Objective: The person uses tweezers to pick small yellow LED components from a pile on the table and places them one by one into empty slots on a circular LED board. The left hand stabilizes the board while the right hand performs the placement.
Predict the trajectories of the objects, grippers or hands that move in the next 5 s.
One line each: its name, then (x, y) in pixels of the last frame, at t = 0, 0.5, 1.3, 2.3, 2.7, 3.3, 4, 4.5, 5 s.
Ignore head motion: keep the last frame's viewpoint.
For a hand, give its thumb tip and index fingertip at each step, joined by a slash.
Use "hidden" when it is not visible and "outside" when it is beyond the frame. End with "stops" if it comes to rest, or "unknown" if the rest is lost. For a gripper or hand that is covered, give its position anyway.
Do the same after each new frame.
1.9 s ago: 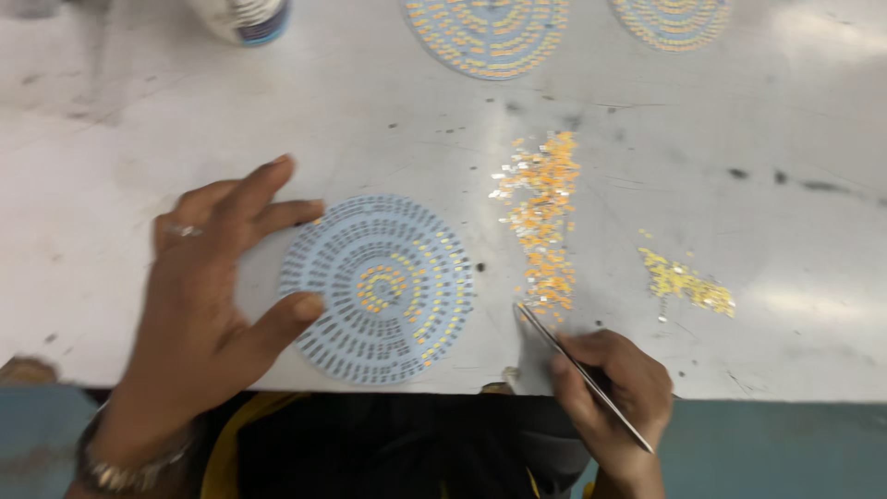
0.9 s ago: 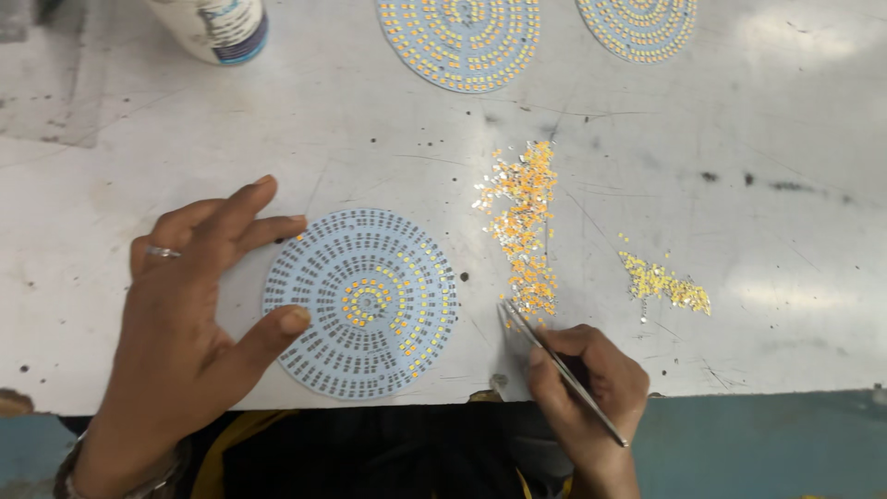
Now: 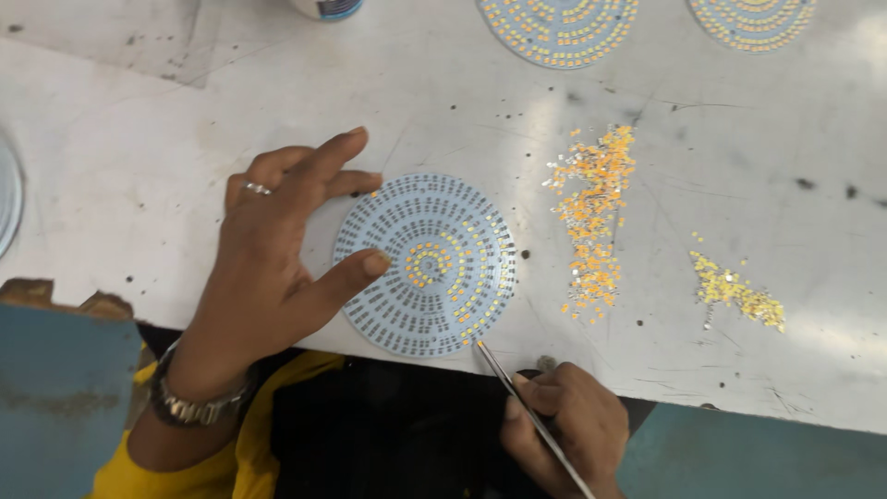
metal tweezers: (538, 423) (527, 423) (592, 398) (604, 399) (597, 397) (544, 405) (609, 400) stops
left hand: (391, 260)/(352, 134) (388, 262)/(349, 137) (377, 266)/(338, 139) (379, 269)/(340, 143) (379, 270)/(341, 143) (387, 272)/(348, 141) (375, 280)/(339, 148) (376, 277)/(340, 148) (383, 283)/(350, 146)
right hand: (510, 389)/(528, 389) (506, 393)/(524, 385) (568, 362)/(585, 366) (576, 363)/(593, 360) (575, 364)/(591, 361) (507, 378)/(527, 372) (580, 366)/(601, 368) (571, 375)/(591, 369) (573, 377)/(591, 372)

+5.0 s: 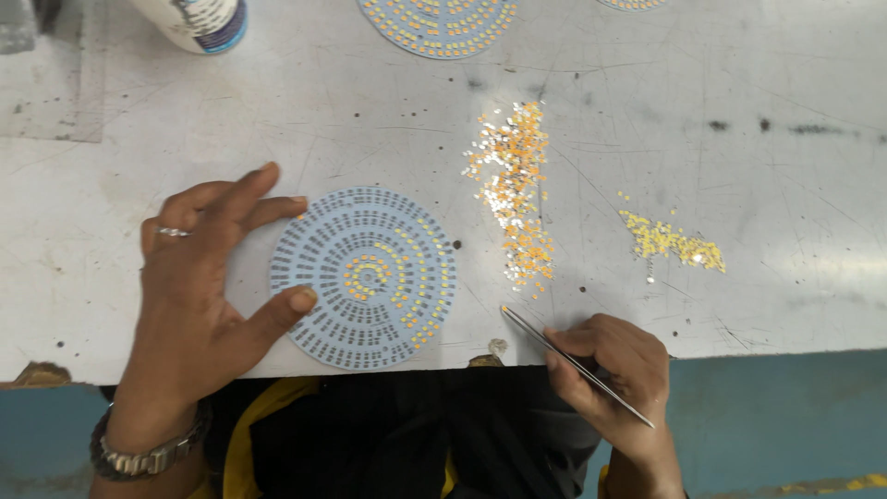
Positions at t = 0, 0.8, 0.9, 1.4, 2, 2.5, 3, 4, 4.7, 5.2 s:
metal tweezers: (579, 366) (590, 359) (604, 347) (586, 353) (522, 375) (569, 370) (587, 354) (539, 366) (616, 352) (609, 359)
left hand: (328, 293)/(268, 166) (329, 308)/(275, 171) (325, 305)/(269, 171) (325, 307)/(271, 178) (344, 305)/(288, 172) (336, 310)/(283, 174) (330, 312)/(277, 179) (346, 307)/(292, 174) (336, 310)/(284, 175) (334, 309)/(284, 182)
right hand: (542, 350)/(558, 341) (544, 341)/(556, 328) (568, 326)/(579, 316) (552, 338)/(566, 327) (487, 360)/(500, 347) (526, 348)/(540, 334) (561, 331)/(573, 322) (504, 351)/(514, 337) (580, 332)/(590, 321) (578, 342)/(591, 332)

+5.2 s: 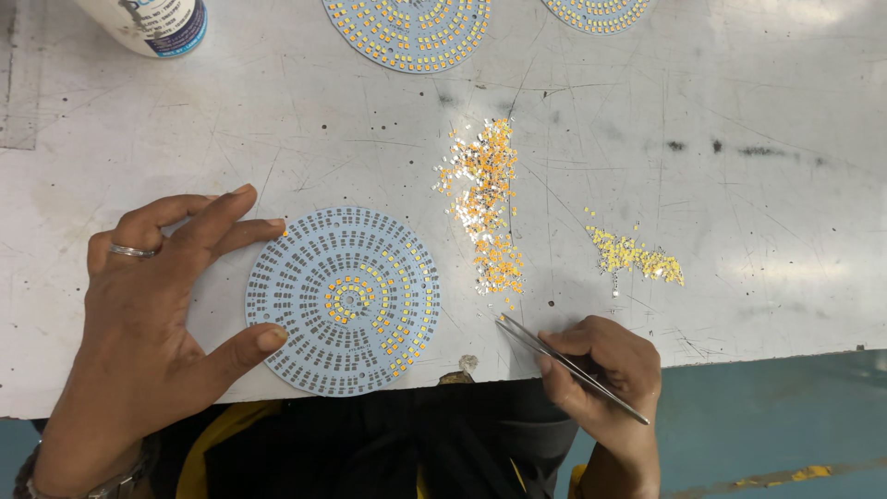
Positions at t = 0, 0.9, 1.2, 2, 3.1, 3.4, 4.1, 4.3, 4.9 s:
metal tweezers: (574, 369) (541, 361) (506, 352) (584, 358) (488, 345) (571, 353) (573, 361) (570, 362) (564, 367)
left hand: (297, 327)/(243, 194) (310, 328)/(259, 186) (316, 331)/(265, 185) (292, 328)/(238, 189) (320, 324)/(275, 183) (299, 334)/(256, 191) (296, 335)/(251, 195) (297, 339)/(252, 195) (306, 335)/(259, 192)
right hand: (544, 352)/(556, 342) (508, 350)/(515, 334) (469, 352)/(477, 330) (553, 345)/(564, 335) (454, 345)/(460, 324) (538, 339)/(545, 327) (541, 350)/(553, 337) (540, 349)/(553, 338) (527, 352)/(537, 343)

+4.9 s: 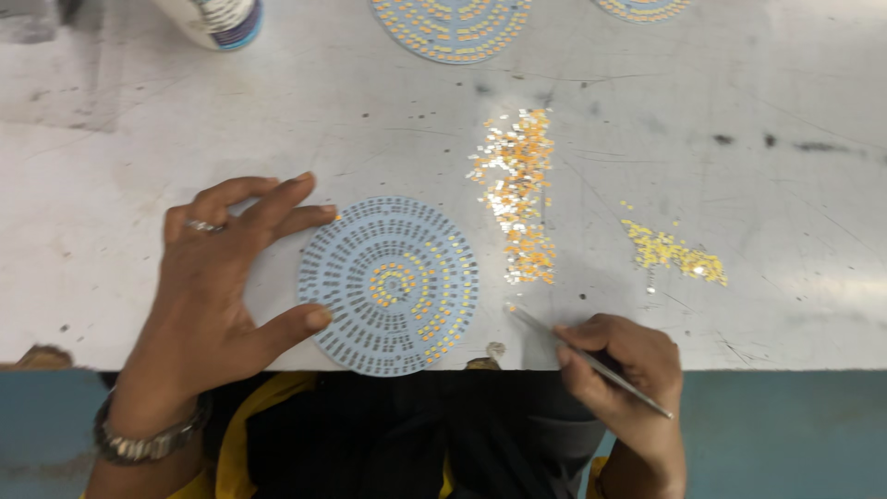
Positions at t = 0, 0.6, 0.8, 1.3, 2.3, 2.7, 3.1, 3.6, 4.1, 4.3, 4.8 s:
metal tweezers: (593, 363) (552, 375) (567, 377) (601, 354) (579, 359) (555, 364) (578, 364) (598, 348) (605, 360) (598, 350) (596, 357)
right hand: (555, 347)/(565, 338) (513, 364)/(526, 351) (529, 348)/(543, 340) (568, 334)/(576, 325) (545, 343)/(559, 333) (520, 356)/(535, 343) (536, 348)/(544, 331) (564, 330)/(574, 322) (571, 345)/(581, 340) (567, 333)/(577, 324) (561, 342)/(574, 329)

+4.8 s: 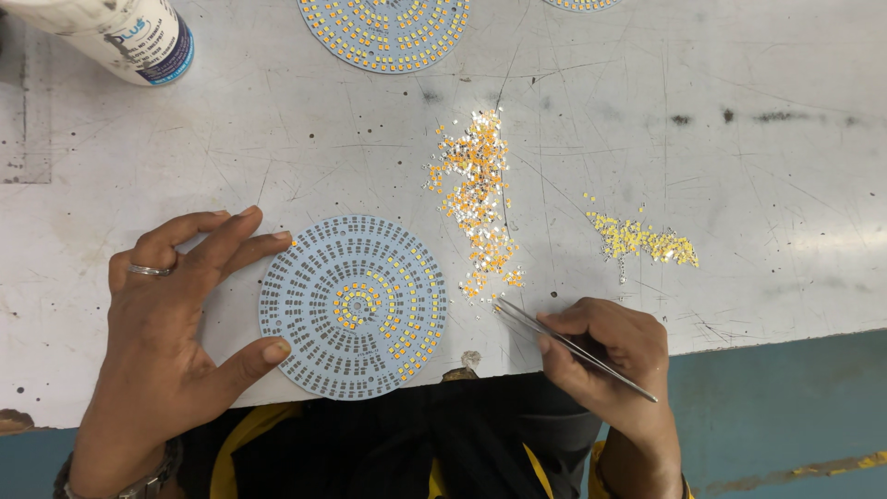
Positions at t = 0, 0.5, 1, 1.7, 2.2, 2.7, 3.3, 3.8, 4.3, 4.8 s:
metal tweezers: (577, 351) (573, 348) (542, 349) (599, 349) (591, 356) (589, 340) (583, 344) (541, 354) (531, 332) (531, 327)
left hand: (300, 338)/(252, 213) (307, 341)/(255, 211) (315, 340)/(261, 205) (306, 340)/(255, 209) (305, 338)/(254, 210) (305, 340)/(255, 211) (305, 338)/(257, 211) (316, 336)/(263, 206) (327, 332)/(274, 196) (329, 331)/(276, 196)
right hand: (541, 339)/(553, 324) (537, 335)/(551, 324) (507, 351)/(514, 335) (562, 340)/(574, 327) (555, 354)/(563, 342) (555, 334)/(566, 319) (547, 337)/(560, 323) (507, 353)/(515, 336) (497, 333)/(499, 315) (503, 332)/(504, 310)

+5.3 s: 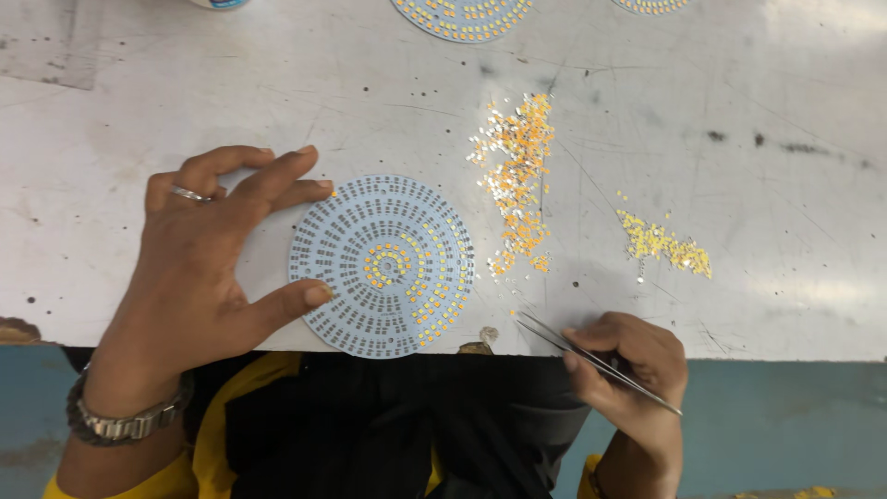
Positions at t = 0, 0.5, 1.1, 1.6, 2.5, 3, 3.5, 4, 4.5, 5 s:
metal tweezers: (599, 363) (586, 370) (575, 345) (557, 314) (534, 366) (591, 360) (584, 333) (579, 345) stops
partly filled round LED board: (381, 266) (381, 266) (381, 266) (381, 266) (367, 248) (375, 254) stops
left hand: (340, 294)/(308, 153) (330, 291)/(298, 155) (335, 290)/(305, 151) (346, 293)/(316, 151) (314, 241)/(260, 116) (326, 272)/(279, 127) (336, 254)/(277, 121) (357, 261)/(308, 137) (359, 262)/(314, 139) (373, 271)/(333, 144)
right hand: (565, 355)/(579, 341) (550, 358)/(565, 344) (541, 338)/(548, 323) (524, 312)/(527, 299) (532, 369)/(515, 352) (557, 339)/(565, 329) (557, 313)/(570, 299) (549, 326)/(564, 322) stops

